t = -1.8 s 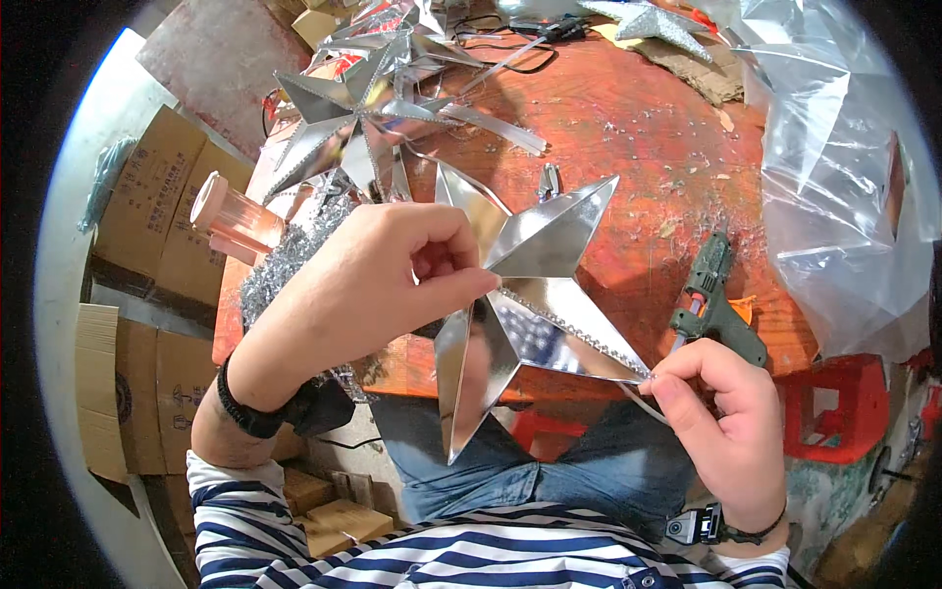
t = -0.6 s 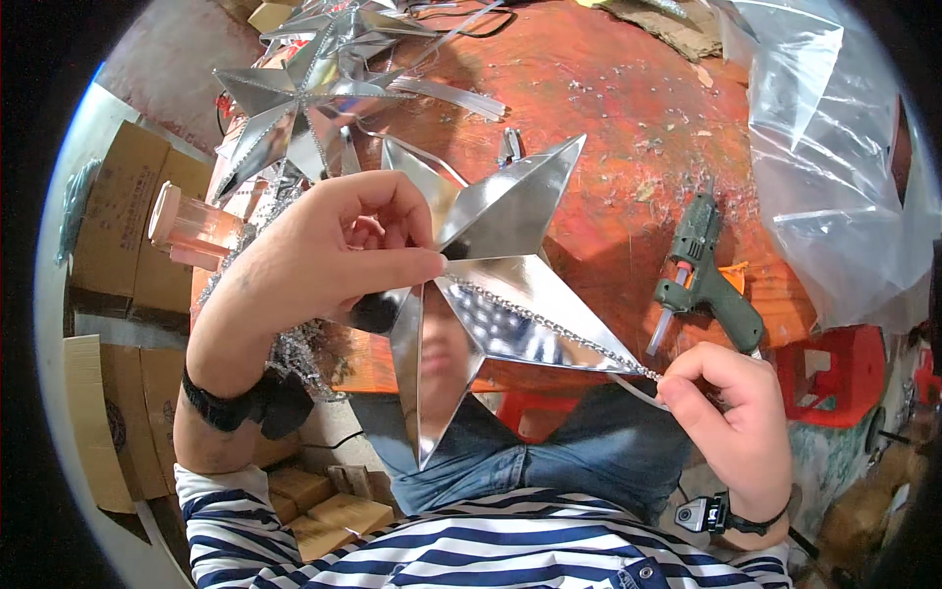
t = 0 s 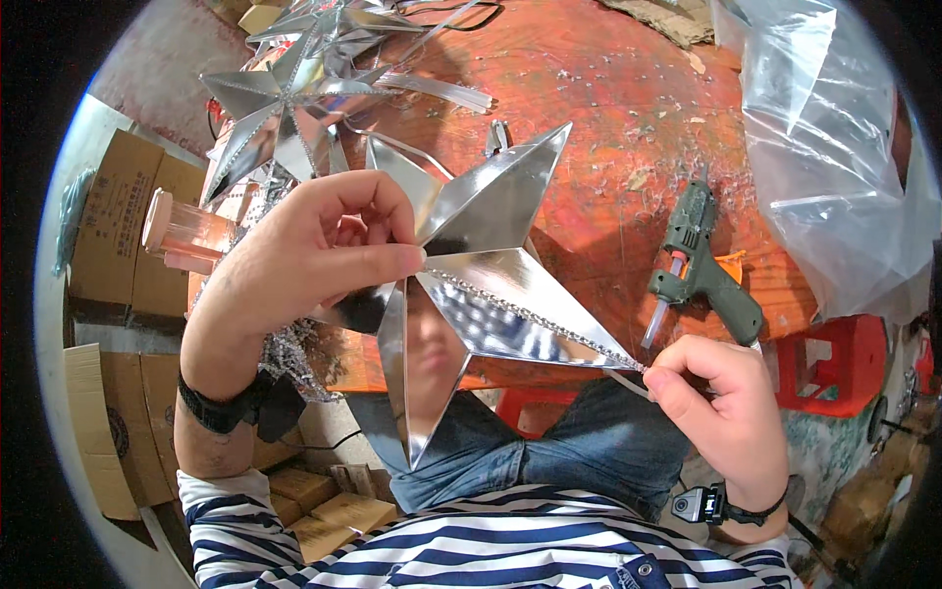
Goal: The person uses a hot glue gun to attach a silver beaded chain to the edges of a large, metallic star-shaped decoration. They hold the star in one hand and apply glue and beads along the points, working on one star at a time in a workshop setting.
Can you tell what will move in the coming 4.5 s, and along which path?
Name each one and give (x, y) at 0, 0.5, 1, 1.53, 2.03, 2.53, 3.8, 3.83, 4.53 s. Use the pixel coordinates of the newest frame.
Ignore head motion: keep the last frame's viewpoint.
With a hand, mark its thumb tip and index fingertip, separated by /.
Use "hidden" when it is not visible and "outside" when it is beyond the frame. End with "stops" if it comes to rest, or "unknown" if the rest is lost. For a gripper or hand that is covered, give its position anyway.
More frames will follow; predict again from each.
large silver metallic star: (424, 265) (414, 262) (435, 261) (463, 271) (462, 273) (464, 273) (457, 268) (457, 268) (469, 271)
dark green hot glue gun: (695, 259) (695, 259) (695, 258) (526, 319) (554, 182) (430, 193) (407, 168) (401, 163) (528, 354)
silver beaded chain: (530, 317) (527, 312) (540, 300) (503, 277) (519, 284) hidden (512, 278) stops
left hand: (425, 260)/(397, 246) (400, 232)/(400, 231) (344, 324)/(323, 276) (311, 343)/(314, 291) (304, 344)/(326, 297) (320, 345)/(335, 307) stops
right hand: (652, 377)/(660, 387) (642, 378)/(644, 376) (718, 305)/(725, 242) (622, 479)/(645, 297) (586, 298)/(587, 191) (484, 283)/(426, 188) (408, 251)/(415, 181) (401, 248)/(414, 178) (661, 575)/(620, 307)

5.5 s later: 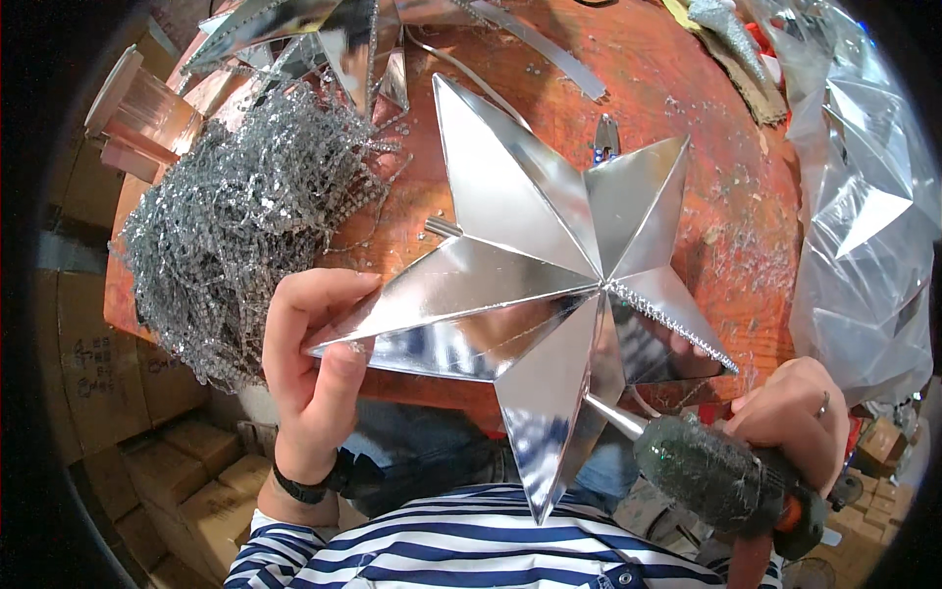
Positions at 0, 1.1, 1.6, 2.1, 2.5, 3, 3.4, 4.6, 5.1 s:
large silver metallic star: (596, 287) (586, 234) (586, 218) (582, 201) (579, 200) (588, 201) (605, 185) stops
dark green hot glue gun: (714, 474) (664, 543) (658, 551) (666, 543) (665, 540) (806, 325) (732, 300) (717, 294) (717, 294)
silver beaded chain: (674, 324) (665, 308) (668, 305) (671, 295) (666, 294) (668, 253) (634, 165) stops
silver beaded chain: hidden hidden hidden hidden hidden hidden hidden (577, 543) (613, 502)
left hand: (341, 357)/(347, 283) (339, 340)/(342, 269) (337, 344)/(345, 270) (343, 325)/(350, 264) (341, 333)/(347, 266) (444, 406)/(401, 373) (376, 465)/(347, 464) (549, 568)/(546, 550) (492, 530)/(479, 516)
right hand: (716, 509)/(740, 428) (688, 518)/(679, 497) (677, 533)/(678, 506) outside/(688, 500) outside/(689, 495) (782, 358)/(790, 329) (747, 337)/(757, 294) outside/(543, 506) (694, 490)/(695, 483)

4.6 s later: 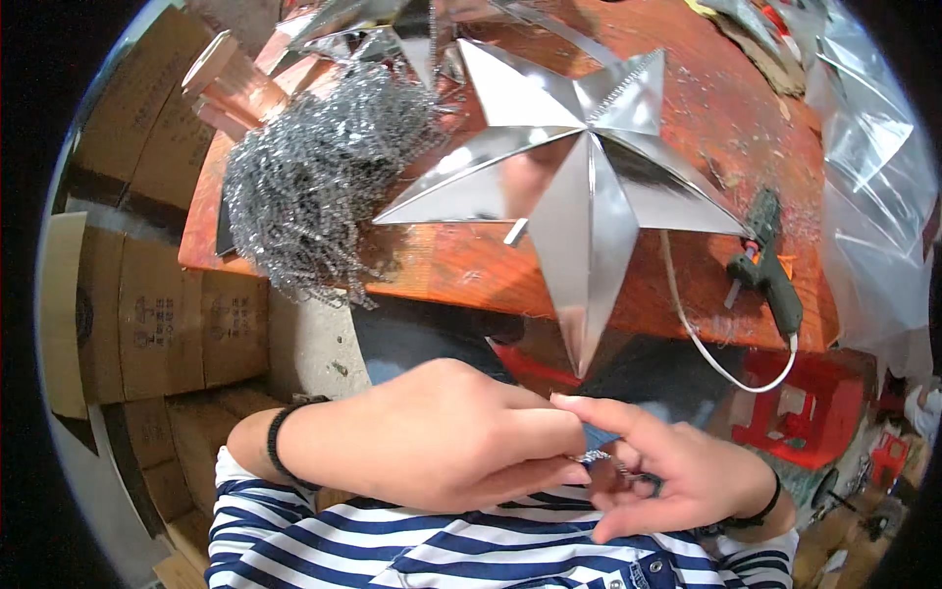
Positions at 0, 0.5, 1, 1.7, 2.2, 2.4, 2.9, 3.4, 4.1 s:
large silver metallic star: (586, 133) (586, 133) (586, 133) (586, 133) (568, 148) stops
silver beaded chain: (596, 458) (630, 383) (677, 280) (694, 193) (676, 192) (674, 193) (673, 196) stops
left hand: (562, 482)/(561, 458) (497, 371)/(487, 351) (536, 214)/(530, 227) (567, 143)/(520, 136) (548, 186)/(564, 125) (556, 194)/(571, 131) (557, 140)/(569, 114) (551, 146)/(554, 118) (556, 139)/(554, 111)
right hand: (597, 533)/(566, 410) (726, 410)/(729, 405) (785, 328)/(777, 339) (794, 261)/(790, 274) (787, 263)/(782, 275) (784, 264)/(783, 276) (778, 265)/(779, 277) (765, 265)/(768, 276) (759, 263)/(763, 273)

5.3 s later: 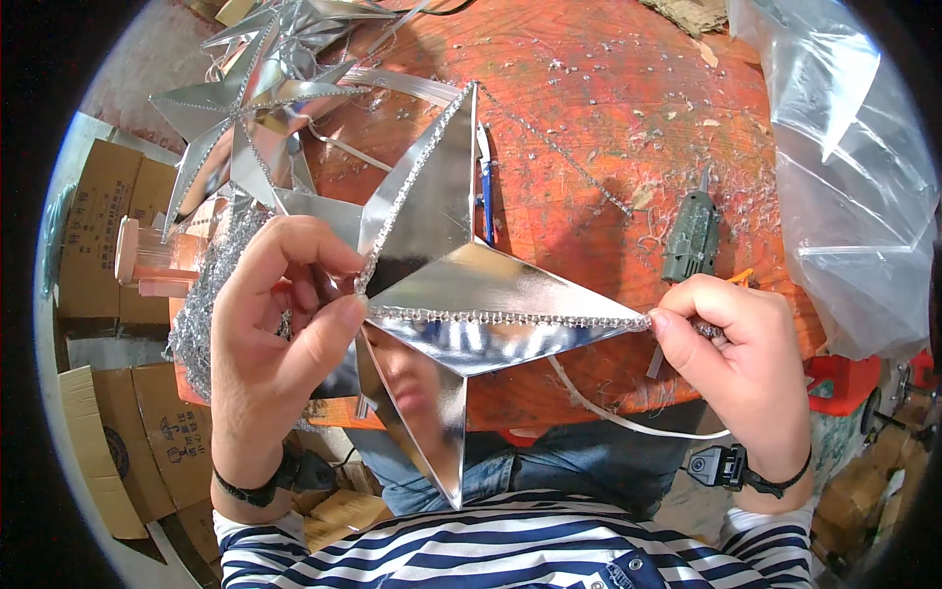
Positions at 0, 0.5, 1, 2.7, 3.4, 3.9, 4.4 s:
large silver metallic star: (371, 309) (370, 310) (379, 286) (533, 302) (543, 292) (549, 271) (553, 245)
dark green hot glue gun: (690, 247) (690, 247) (711, 309) (518, 449) (532, 489) (533, 536) (568, 557)
silver beaded chain: (412, 177) (406, 182) (406, 178) (410, 218) (431, 213) (421, 213) (439, 206)
silver beaded chain: (509, 318) (515, 317) (518, 293) (506, 330) (528, 323) (527, 312) (547, 299)
left hand: (357, 310)/(344, 271) (358, 310)/(344, 274) (348, 301)/(338, 259) (339, 419)/(284, 399) (342, 402)/(281, 388) (335, 400)/(266, 389) (331, 392)/(271, 381)
right hand: (659, 319)/(671, 334) (715, 368)/(724, 284) (716, 377)/(742, 307) (572, 491)/(618, 398) (565, 565)/(643, 428) (577, 545)/(669, 447) (640, 514)/(617, 498)

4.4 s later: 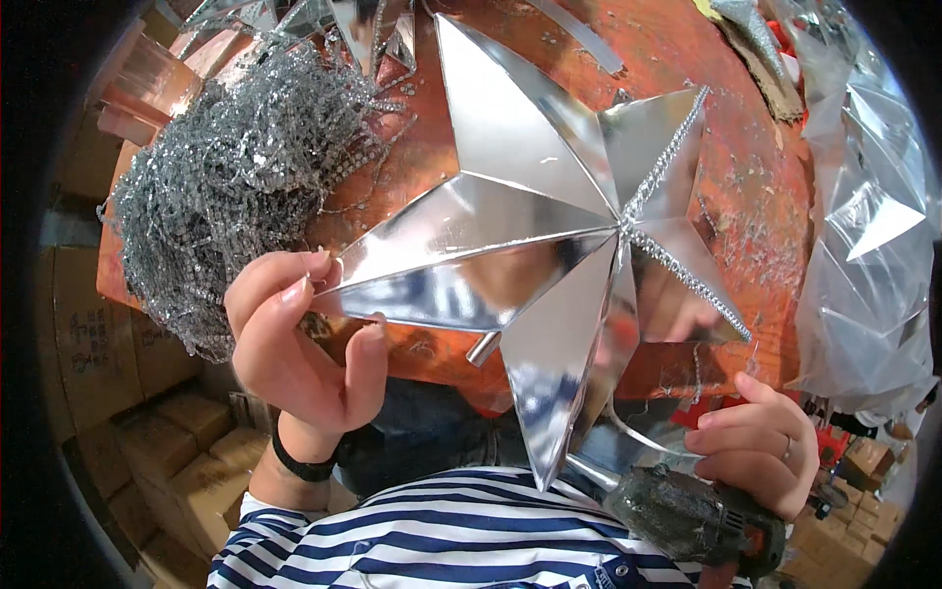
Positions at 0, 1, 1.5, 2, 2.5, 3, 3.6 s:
large silver metallic star: (615, 228) (622, 219) (632, 217) stops
dark green hot glue gun: (689, 518) (807, 416) (739, 329) stops
silver beaded chain: (667, 156) (593, 112) (575, 98) stops
silver beaded chain: (692, 280) (693, 214) (696, 193) stops
silver beaded chain: hidden hidden hidden hidden outside (732, 440) (680, 371)
left hand: (368, 321)/(292, 283) (417, 504)/(412, 453) (285, 304)/(257, 297) unknown
right hand: (701, 484)/(701, 466) (794, 458)/(804, 377) (748, 371)/(769, 312) (806, 388)/(842, 334) unknown

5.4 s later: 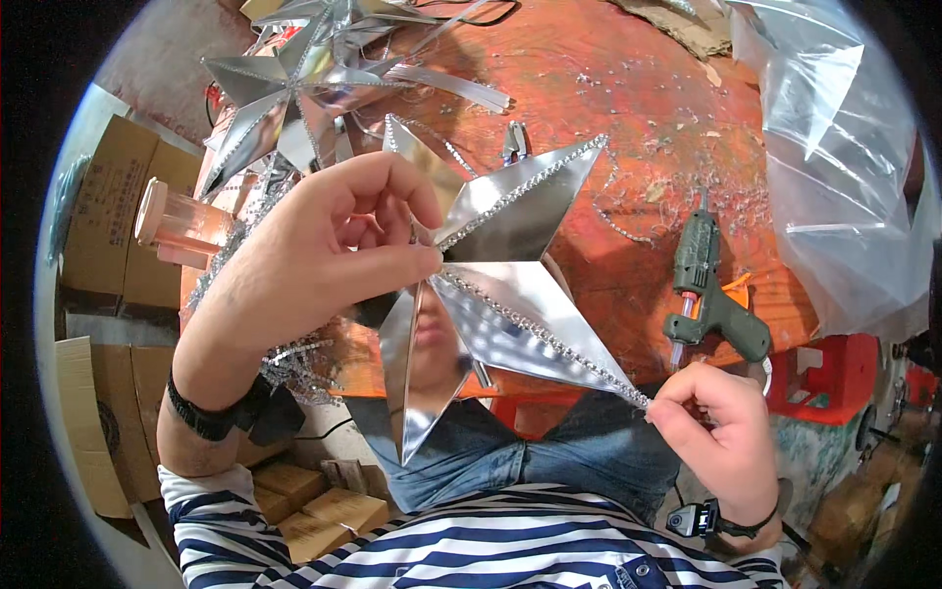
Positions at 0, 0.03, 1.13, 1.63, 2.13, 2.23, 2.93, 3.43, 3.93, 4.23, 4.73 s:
left hand: (437, 261)/(423, 232) (437, 261)/(423, 232) (438, 259)/(430, 222) (436, 256)/(436, 220) (425, 251)/(436, 219) (422, 243)/(436, 217) (430, 261)/(436, 224) (425, 257)/(435, 214) stops
right hand: (655, 406)/(665, 411) (654, 405)/(664, 411) (639, 395)/(646, 401) (637, 391)/(639, 393) (639, 400)/(644, 399) (644, 402)/(650, 401) (651, 408)/(656, 406) (649, 413)/(656, 412) (649, 417)/(654, 414) (648, 413)/(653, 414) (639, 405)/(645, 409)

